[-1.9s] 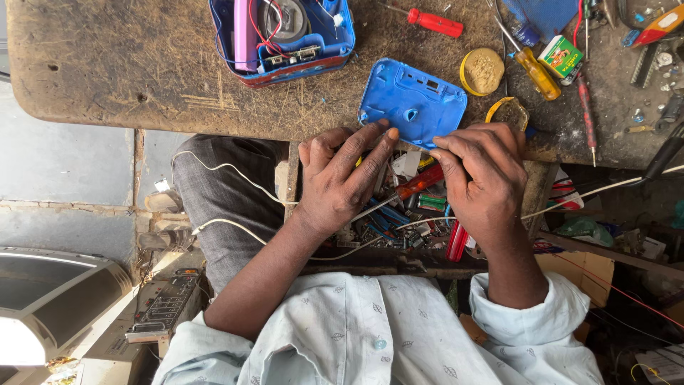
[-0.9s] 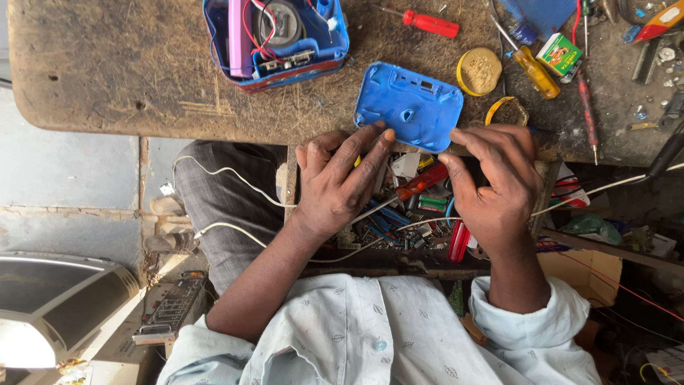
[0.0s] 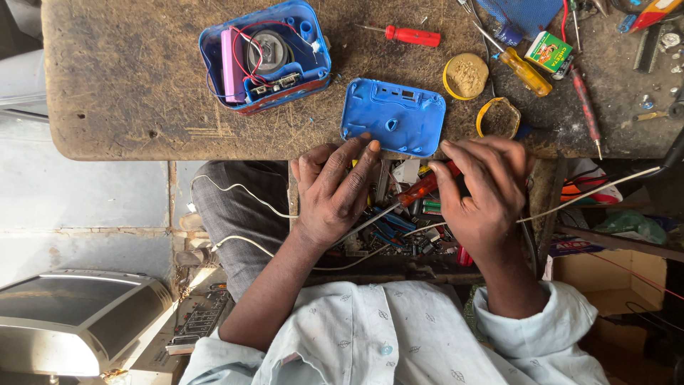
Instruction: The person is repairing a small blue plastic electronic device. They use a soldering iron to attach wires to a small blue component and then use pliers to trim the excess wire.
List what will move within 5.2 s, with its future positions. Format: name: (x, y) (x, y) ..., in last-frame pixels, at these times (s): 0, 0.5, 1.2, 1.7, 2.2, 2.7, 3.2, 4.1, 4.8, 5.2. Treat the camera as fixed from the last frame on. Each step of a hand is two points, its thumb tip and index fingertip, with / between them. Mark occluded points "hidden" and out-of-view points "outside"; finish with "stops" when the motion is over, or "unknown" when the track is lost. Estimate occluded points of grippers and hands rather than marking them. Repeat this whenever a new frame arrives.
small blue plastic post: hidden hidden hidden hidden hidden hidden (405, 196) (411, 200) (414, 205) (438, 189)
left hand: (373, 172)/(377, 142) (374, 168)/(369, 143) (413, 161)/(424, 96) (416, 156)/(426, 90) (413, 151)/(425, 93) (398, 154)/(364, 82) (387, 191)/(387, 170) (396, 194)/(402, 184) (406, 201)/(398, 183) (385, 178)/(378, 145)
right hand: (436, 163)/(446, 144) (480, 189)/(496, 180) (472, 208)/(481, 200) (472, 209)/(480, 201) (472, 208)/(481, 199) (475, 211)/(484, 201) (429, 218)/(436, 202) (415, 207)/(419, 193) (419, 211)/(421, 191) (441, 191)/(442, 182)

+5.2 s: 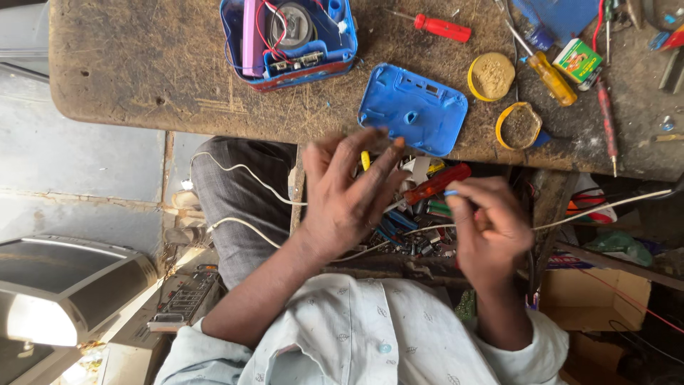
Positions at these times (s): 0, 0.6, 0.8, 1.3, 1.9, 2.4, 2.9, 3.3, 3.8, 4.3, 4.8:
small blue plastic post: (451, 194) hidden hidden hidden hidden hidden (449, 143) (460, 143) (470, 139) (494, 141) hidden
left hand: (401, 177)/(400, 142) (398, 162)/(410, 135) (396, 164)/(409, 135) (397, 167)/(409, 135) (395, 168)/(409, 133) (397, 167)/(408, 135) (397, 174)/(409, 135) (394, 170)/(409, 135) (394, 162)/(409, 131) (391, 160)/(405, 133) (393, 161)/(410, 130)
right hand: (454, 196)/(457, 187) (454, 149)/(454, 140) (454, 151)/(449, 141) (450, 148)/(442, 141) (443, 139)/(442, 138) (439, 142)/(442, 141) (457, 143)/(459, 139) (471, 149)/(472, 142) (479, 144)/(481, 137) (505, 151)/(507, 138) (461, 136)/(457, 129)

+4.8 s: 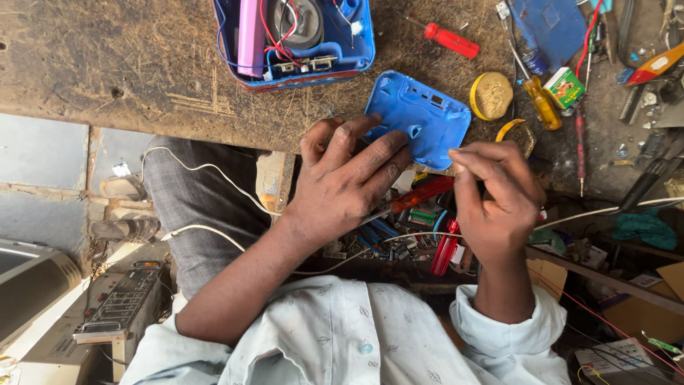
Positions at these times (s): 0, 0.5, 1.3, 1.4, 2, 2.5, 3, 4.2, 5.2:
blue plastic cover: (417, 120) (417, 120) (416, 120) (416, 120) (420, 121) (421, 123) (427, 124) (438, 121) (440, 115)
left hand: (390, 180)/(410, 151) (393, 183)/(410, 152) (393, 183)/(408, 154) (394, 183)/(408, 152) (392, 186)/(409, 153) (406, 195)/(431, 163) (405, 194)/(435, 164) (404, 182)/(435, 156) (393, 172)/(434, 149)
right hand: (458, 158)/(457, 153) (446, 164)/(442, 157) (442, 165)/(450, 153) (442, 165)/(450, 153) (439, 167)/(452, 142) (435, 171)/(458, 125) (437, 171)/(478, 118) (451, 219)/(487, 206) (537, 305)/(620, 289)

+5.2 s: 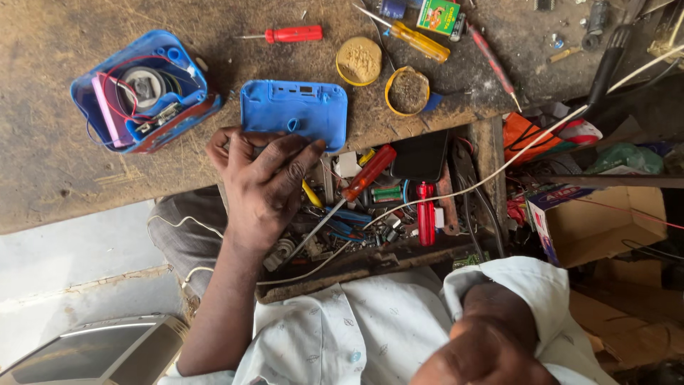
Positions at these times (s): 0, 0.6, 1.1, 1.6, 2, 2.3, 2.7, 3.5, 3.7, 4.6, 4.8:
blue plastic cover: (294, 115) (284, 122) (280, 121) (280, 116) (268, 99) (252, 91) (264, 117) (264, 117) hidden hidden hidden
small blue plastic post: hidden hidden hidden hidden hidden hidden (258, 213) (191, 229) stops
long screwdriver with translucent red handle: (347, 196) (347, 196) (347, 196) (347, 196) (347, 196) (347, 196) (347, 196) (347, 196) (284, 177) (297, 157) (293, 161)
blue-handled pliers: (344, 222) (344, 222) (344, 222) (344, 222) (344, 222) (344, 222) (344, 222) (344, 222) (344, 222) (310, 187) (282, 203)
left hand: (302, 177)/(319, 144) (320, 164)/(320, 146) (313, 154)/(310, 133) (242, 192)/(226, 172) (232, 213)/(218, 199) (246, 218)/(237, 205) (258, 220)/(249, 211) (200, 236)/(182, 221) (197, 231)/(182, 219) (199, 234)/(182, 219) (195, 236)/(179, 221)
right hand: (446, 264)/(501, 224) (437, 207)/(465, 177) (427, 184)/(449, 156) (312, 171)/(318, 142) (300, 141)/(311, 121) (293, 154)/(304, 122) (448, 195)/(454, 185) (334, 224)/(322, 207) (323, 201)/(304, 176) (342, 153)/(337, 141) (313, 236)/(301, 228)

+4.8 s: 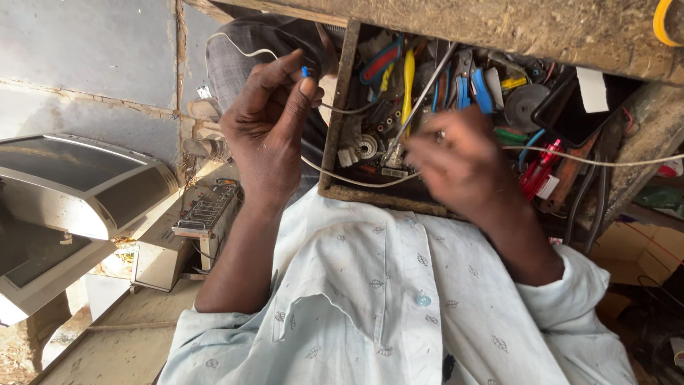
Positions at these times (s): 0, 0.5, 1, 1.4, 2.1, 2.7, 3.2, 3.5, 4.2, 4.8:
small blue plastic post: (305, 72) (300, 73) (299, 70) (300, 72) (301, 73) (305, 76) (306, 87) (309, 93) stops
long screwdriver with translucent red handle: (447, 57) (448, 66) (453, 56) (451, 57) (414, 67) (430, 53) stops
yellow-handled tool: (408, 83) (451, 66) (457, 71) (459, 53) (460, 60) (461, 69) stops
round white plastic part: (363, 147) (363, 147) (363, 147) (363, 147) (387, 141) (404, 160) (428, 156) (422, 176) stops
left hand: (310, 88)/(301, 58) (305, 88)/(296, 60) (304, 83)/(295, 55) (304, 86)/(298, 63) (306, 88)/(298, 60) (309, 91)/(301, 64) (310, 97)/(300, 76) (313, 104)/(302, 82) (315, 105)/(307, 84) (316, 104)/(311, 87)
right hand: (413, 157)/(412, 140) (450, 86)/(466, 55) (412, 165)/(417, 149) (447, 85)/(460, 90) (406, 65)/(432, 61) (421, 165)/(424, 150) (454, 161)/(452, 139) (446, 160)/(443, 147) (409, 136)/(410, 133) (421, 123)/(418, 121)

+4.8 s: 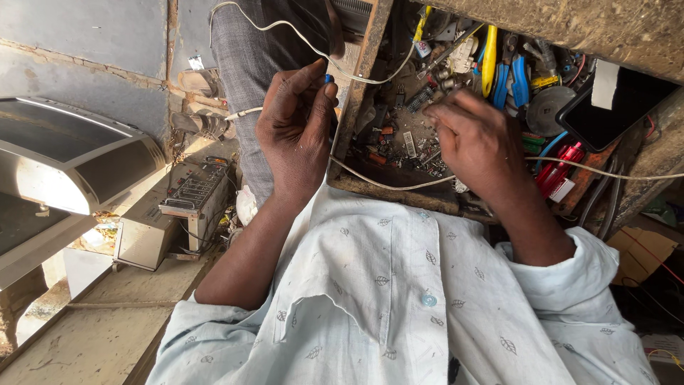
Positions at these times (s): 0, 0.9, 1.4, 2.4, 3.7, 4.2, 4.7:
small blue plastic post: (328, 78) (331, 80) (332, 80) (331, 80) (384, 101) (521, 126) (512, 127)
left hand: (330, 89)/(327, 70) (334, 89)/(329, 70) (335, 90)/(331, 72) (334, 91)/(330, 72) (385, 110)/(387, 96) (518, 136)/(526, 127) (510, 140)/(515, 124)
right hand: (435, 118)/(432, 115) (429, 124)/(413, 126) (426, 124)/(418, 124) (417, 138)/(422, 127) (547, 131)/(558, 122) (524, 140)/(544, 134) (516, 143)/(535, 137)

